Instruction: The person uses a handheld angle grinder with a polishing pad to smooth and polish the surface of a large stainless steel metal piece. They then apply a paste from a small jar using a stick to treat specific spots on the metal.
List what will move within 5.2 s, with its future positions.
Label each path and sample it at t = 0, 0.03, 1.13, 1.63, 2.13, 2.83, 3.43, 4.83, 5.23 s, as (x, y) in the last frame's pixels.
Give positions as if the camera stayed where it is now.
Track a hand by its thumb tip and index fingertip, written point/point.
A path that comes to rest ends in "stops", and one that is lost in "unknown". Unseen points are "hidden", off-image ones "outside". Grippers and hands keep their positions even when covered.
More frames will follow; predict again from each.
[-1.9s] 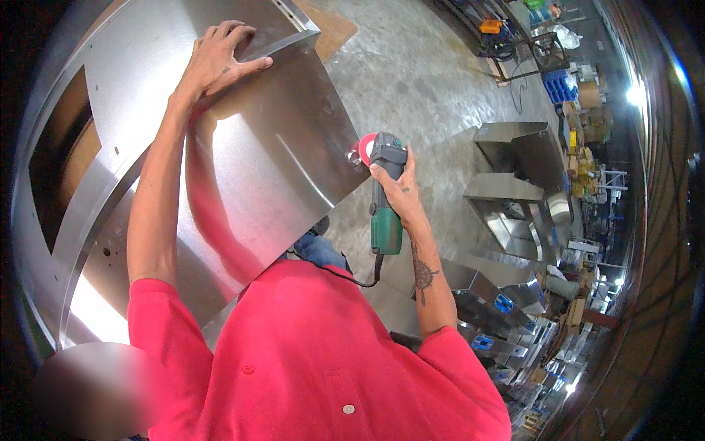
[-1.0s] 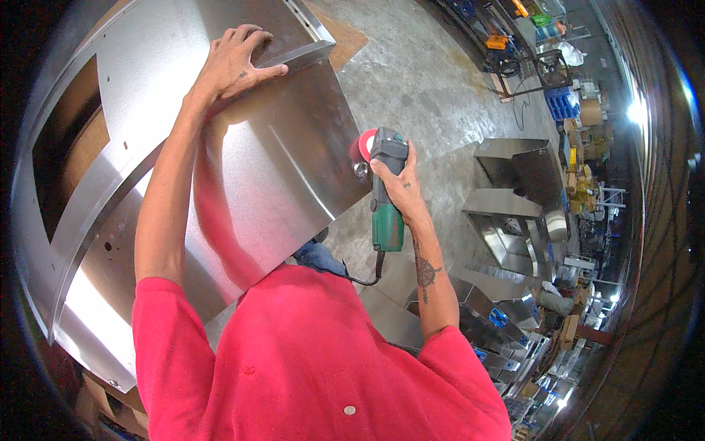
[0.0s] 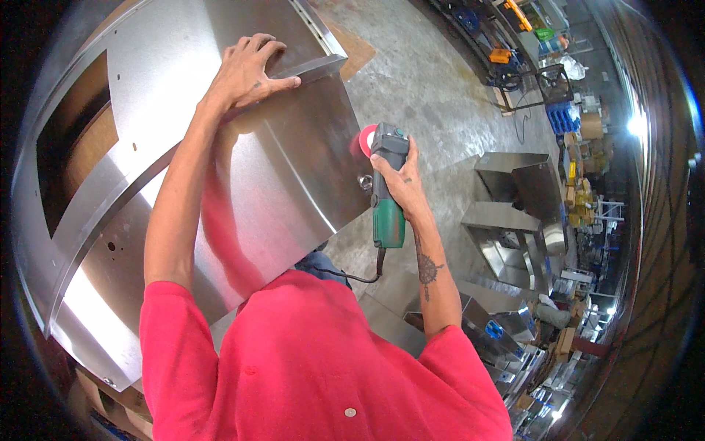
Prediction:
green and black angle grinder with red pad: (389, 182) (389, 180) (384, 153) (379, 139) (377, 128) (373, 122) (379, 151) (384, 221) (389, 244)
left hand: (294, 83)/(278, 47) (294, 82)/(278, 47) (296, 83)/(280, 47) (296, 83)/(279, 48) (297, 83)/(280, 49) (295, 82)/(279, 48) (293, 80)/(278, 46) (280, 71)/(270, 39) (277, 73)/(266, 40)
right hand: (374, 160)/(411, 139) (374, 158)/(411, 138) (366, 128)/(406, 106) (361, 115)/(400, 94) (357, 102)/(399, 81) (354, 95)/(396, 73) (362, 125)/(402, 106) (377, 197)/(414, 185) (386, 222)/(416, 214)

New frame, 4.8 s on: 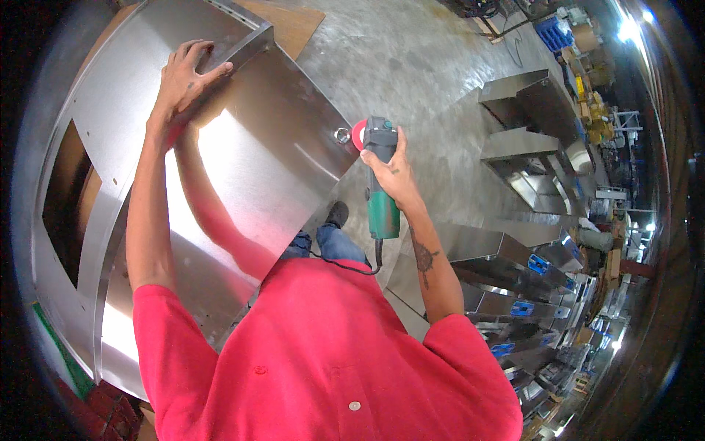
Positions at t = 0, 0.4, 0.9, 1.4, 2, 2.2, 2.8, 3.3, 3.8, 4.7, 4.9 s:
green and black angle grinder with red pad: (381, 174) (398, 197) (416, 136) (400, 101) (390, 78) (382, 62) (357, 92) (350, 85) (348, 83) (354, 74) (354, 74)
left hand: (226, 67)/(208, 43) (224, 69)/(205, 46) (245, 71)/(237, 48) (330, 136)/(307, 118) (347, 145)/(325, 143) (392, 111)/(361, 110) (383, 81)/(354, 90) (371, 79)/(343, 87) (369, 73)/(343, 86) (378, 66)/(357, 77) (380, 66)/(358, 77)
right hand: (364, 152)/(403, 129) (386, 176)/(418, 160) (410, 114)/(439, 106) (389, 90)/(401, 72) (382, 69)/(375, 51) (377, 74)/(366, 49) (367, 108)/(324, 83) (359, 99)/(318, 76) (355, 98)/(316, 75) (360, 92)/(322, 67) (361, 91)/(323, 65)

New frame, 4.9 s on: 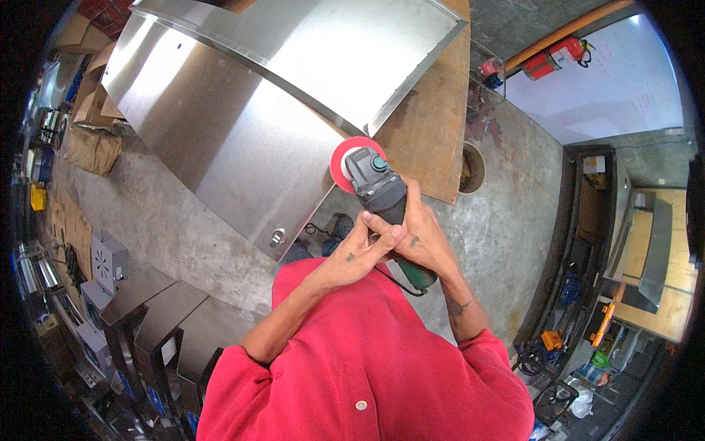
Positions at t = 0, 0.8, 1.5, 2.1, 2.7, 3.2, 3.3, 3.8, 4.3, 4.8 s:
green and black angle grinder with red pad: (388, 209) (387, 209) (384, 209) (383, 208) (446, 195) (450, 216) (449, 214) (419, 187) (373, 202) (369, 204)
left hand: (396, 230)/(390, 217) (396, 230)/(389, 208) (391, 224)/(385, 216) (391, 226)/(385, 214) (408, 216)/(400, 193) (355, 143)/(361, 118) (358, 142)/(358, 118) (397, 221)/(385, 196) (354, 234)/(345, 209) (351, 231)/(341, 211)
right hand: (368, 216)/(397, 181) (368, 215)/(397, 178) (366, 212)/(393, 179) (366, 214)/(394, 180) (431, 186)/(456, 171) (443, 202)/(460, 196) (441, 202)/(459, 197) (418, 174)/(447, 166) (371, 190)/(413, 177) (367, 190)/(411, 174)

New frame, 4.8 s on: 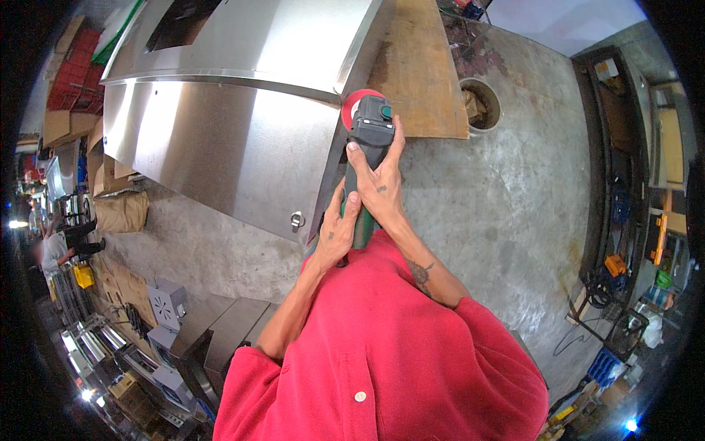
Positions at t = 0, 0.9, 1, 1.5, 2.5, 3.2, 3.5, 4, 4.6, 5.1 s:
green and black angle grinder with red pad: (366, 161) (367, 158) (366, 157) (369, 157) (369, 158) (367, 156) (368, 152) (410, 155) (435, 153) (425, 167)
left hand: (355, 192)/(347, 177) (355, 192)/(348, 176) (355, 193)/(348, 176) (355, 196)/(348, 175) (357, 189)/(351, 175) (356, 188)/(349, 176) (354, 192)/(346, 171) (347, 104)/(321, 76) (369, 99)/(350, 91) (250, 105)/(247, 97)
right hand: (354, 147)/(398, 118) (355, 145)/(399, 115) (354, 145)/(398, 115) (354, 146)/(400, 112) (356, 144)/(399, 116) (355, 144)/(399, 113) (356, 141)/(402, 110) (411, 136)/(441, 127) (439, 130)/(457, 118) (428, 146)/(452, 143)

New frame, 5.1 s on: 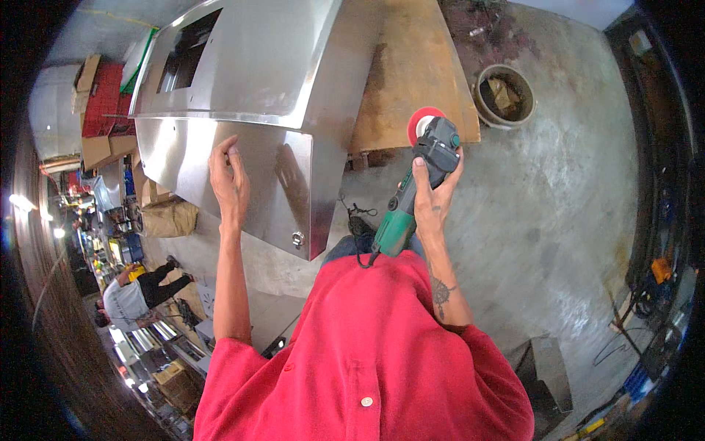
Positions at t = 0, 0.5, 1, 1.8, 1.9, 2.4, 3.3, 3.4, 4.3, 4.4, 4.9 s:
green and black angle grinder with red pad: (420, 182) (421, 181) (429, 187) (403, 159) (392, 151) (373, 143) (352, 136) stops
left hand: (235, 146)/(234, 137) (248, 100)/(244, 95) (402, 247)/(395, 226) (285, 266)/(280, 253) (292, 275)/(285, 256) (305, 249)/(275, 243) (301, 245)/(276, 236) stops
right hand: (417, 160)/(453, 149) (417, 161)/(454, 146) (420, 169)/(447, 146) (392, 170)/(417, 136) (382, 165)/(405, 130) (362, 157)/(388, 113) (338, 146)/(363, 107) (337, 145)/(362, 109) (334, 141)/(359, 104) (335, 142)/(359, 104) (334, 147)/(355, 103)

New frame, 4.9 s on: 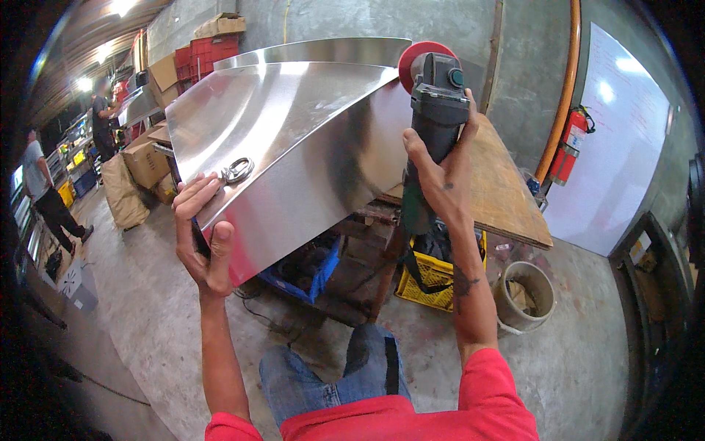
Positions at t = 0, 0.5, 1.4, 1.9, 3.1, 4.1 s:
green and black angle grinder with red pad: (433, 132) (429, 139) (422, 151) (415, 158) (395, 185) (370, 210)
left hand: (224, 225)/(211, 182) (224, 224)/(210, 182) (173, 223)/(213, 181) (176, 221)/(215, 180) (177, 219)/(220, 180) (182, 209)/(220, 176)
right hand: (408, 133)/(466, 92) (403, 143)/(462, 97) (392, 159)/(462, 102) (382, 170)/(455, 107) (362, 204)/(430, 127) (339, 240)/(404, 150)

